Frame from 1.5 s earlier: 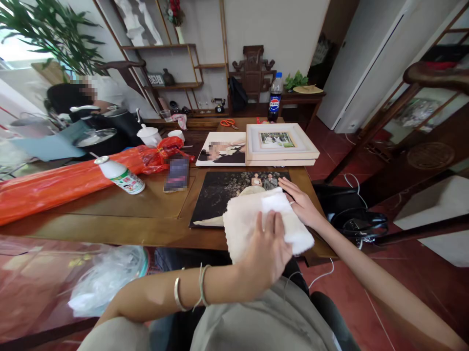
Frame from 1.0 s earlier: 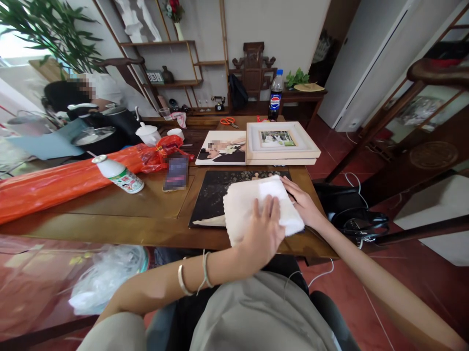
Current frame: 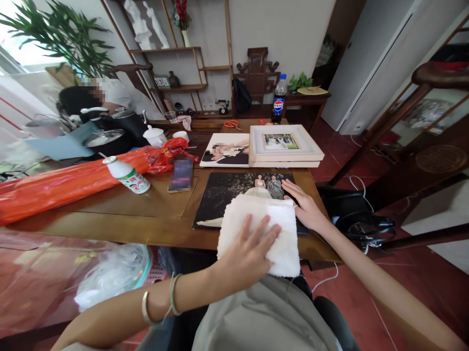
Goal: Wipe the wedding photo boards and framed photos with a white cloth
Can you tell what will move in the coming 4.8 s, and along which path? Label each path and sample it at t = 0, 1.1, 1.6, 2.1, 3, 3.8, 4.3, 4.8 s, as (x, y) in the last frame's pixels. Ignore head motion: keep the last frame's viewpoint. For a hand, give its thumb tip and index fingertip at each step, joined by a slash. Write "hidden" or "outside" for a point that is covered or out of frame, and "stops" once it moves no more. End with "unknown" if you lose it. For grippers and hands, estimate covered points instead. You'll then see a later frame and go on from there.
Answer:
white cloth: (259, 234) (241, 197) (232, 186) (229, 203) (220, 211) (216, 180) (236, 214) (219, 185)
left hand: (271, 261)/(261, 263) (241, 216)/(246, 215) (233, 201)/(241, 199) (233, 225)/(236, 223) (216, 234)/(222, 237) (220, 190)/(225, 187) (232, 236)/(236, 239) (223, 201)/(228, 199)
right hand: (286, 197)/(278, 183) (282, 198)/(278, 183) (282, 199)/(278, 183) (282, 199)/(277, 184) (282, 199)/(276, 185) (277, 205)/(275, 186) stops

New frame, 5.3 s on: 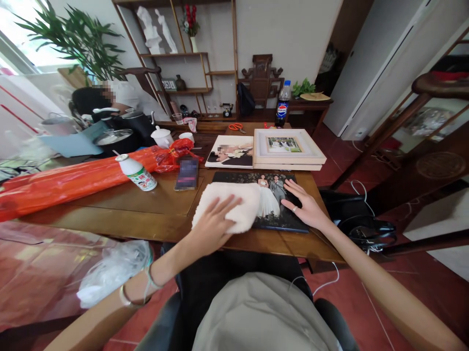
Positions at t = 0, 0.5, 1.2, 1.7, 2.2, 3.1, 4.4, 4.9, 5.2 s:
white cloth: (226, 208) (226, 208) (223, 180) (226, 205) (228, 181) (257, 198) (262, 186) (269, 178) (260, 199)
left hand: (229, 229)/(234, 229) (231, 234)/(233, 235) (228, 193)/(233, 190) (230, 229)/(232, 229) (232, 197)/(234, 197) (268, 218)/(266, 216) (283, 187)/(278, 189) (289, 180)/(288, 179) (277, 214)/(275, 209)

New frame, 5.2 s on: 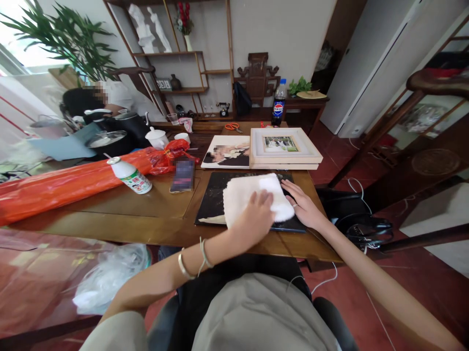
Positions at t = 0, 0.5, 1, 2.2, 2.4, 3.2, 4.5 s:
white cloth: (256, 200) (256, 186) (258, 221) (239, 180) (239, 184) (227, 177) (220, 209)
left hand: (273, 215)/(271, 210) (267, 204)/(268, 198) (271, 244)/(269, 241) (240, 194)/(244, 191) (239, 197)/(244, 195) (225, 188)/(230, 188) (213, 231)/(222, 233)

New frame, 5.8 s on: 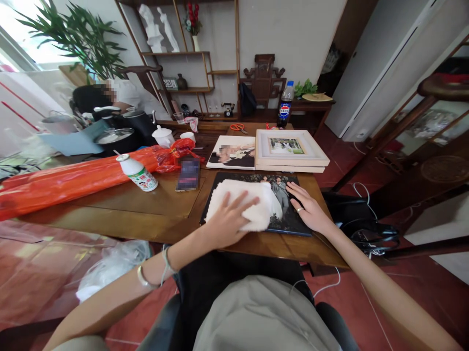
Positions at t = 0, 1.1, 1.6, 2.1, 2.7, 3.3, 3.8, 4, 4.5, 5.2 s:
white cloth: (238, 206) (254, 184) (264, 224) (262, 185) (279, 240) (266, 188) (263, 180) (248, 180) (260, 222) (261, 212)
left hand: (245, 228)/(248, 227) (263, 198)/(264, 194) (274, 255)/(272, 248) (271, 201)/(272, 196) (298, 258)/(294, 242) (286, 186)/(285, 186) (278, 188)/(275, 189) (256, 191)/(257, 190) (268, 252)/(267, 247) (272, 237)/(271, 232)

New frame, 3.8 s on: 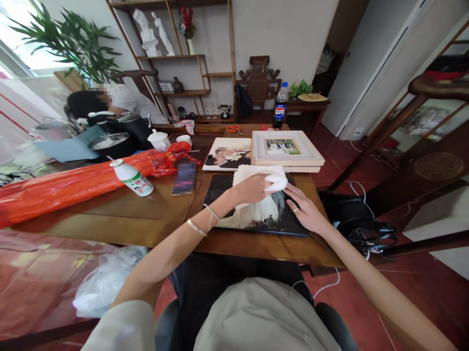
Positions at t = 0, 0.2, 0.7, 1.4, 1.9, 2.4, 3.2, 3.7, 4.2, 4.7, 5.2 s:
white cloth: (258, 181) (243, 182) (256, 224) (257, 214) (247, 196) (243, 201) (232, 179) (244, 230) (225, 180) (233, 232) (222, 181)
left hand: (273, 190)/(270, 190) (251, 193)/(253, 192) (264, 254)/(263, 249) (268, 239)/(267, 234) (254, 211)/(254, 207) (248, 222)/(251, 219) (237, 190)/(240, 189) (246, 259)/(251, 253) (229, 192)/(233, 189) (229, 260)/(245, 255) (225, 194)/(225, 195)

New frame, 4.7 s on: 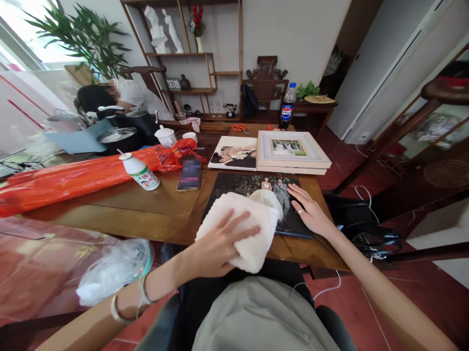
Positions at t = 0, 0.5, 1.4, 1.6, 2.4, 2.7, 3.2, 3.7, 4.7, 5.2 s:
white cloth: (238, 230) (228, 179) (226, 204) (227, 182) (241, 190) (244, 191) (257, 201) (261, 180) (271, 218) (264, 192)
left hand: (233, 257)/(249, 254) (231, 191)/(230, 193) (226, 223)/(228, 226) (233, 195)/(230, 196) (246, 203)/(251, 200) (250, 203)/(255, 200) (268, 221)/(267, 218) (280, 185)/(268, 186) (290, 236)/(295, 227) (269, 201)/(278, 198)

